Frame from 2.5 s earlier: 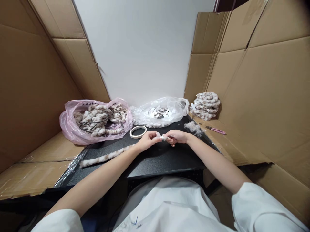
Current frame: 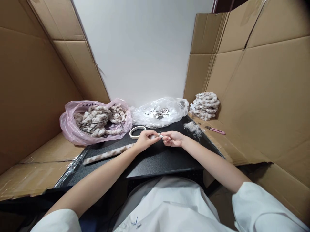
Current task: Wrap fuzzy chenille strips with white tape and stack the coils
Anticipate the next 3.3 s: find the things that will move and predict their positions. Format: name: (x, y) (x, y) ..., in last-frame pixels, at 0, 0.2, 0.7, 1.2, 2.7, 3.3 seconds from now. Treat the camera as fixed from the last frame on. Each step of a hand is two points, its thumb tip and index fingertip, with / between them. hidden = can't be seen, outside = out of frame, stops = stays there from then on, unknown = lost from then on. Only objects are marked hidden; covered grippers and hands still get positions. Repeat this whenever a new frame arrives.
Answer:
fuzzy white and brown chenille strip: (121, 150) (121, 150) (121, 150) (122, 147) (163, 118) (155, 140)
small white-taped metal clip: (162, 136) (162, 136) (161, 136) (164, 141) (141, 112) hidden
left hand: (161, 139)/(158, 138) (161, 137)/(157, 138) (159, 132)/(159, 134) (160, 136)/(159, 137) (139, 105)/(148, 112) (153, 129)/(156, 128)
right hand: (160, 135)/(162, 135) (159, 134)/(162, 134) (160, 135)/(160, 135) (159, 136)/(161, 137) (178, 98)/(178, 101) (156, 123)/(160, 129)

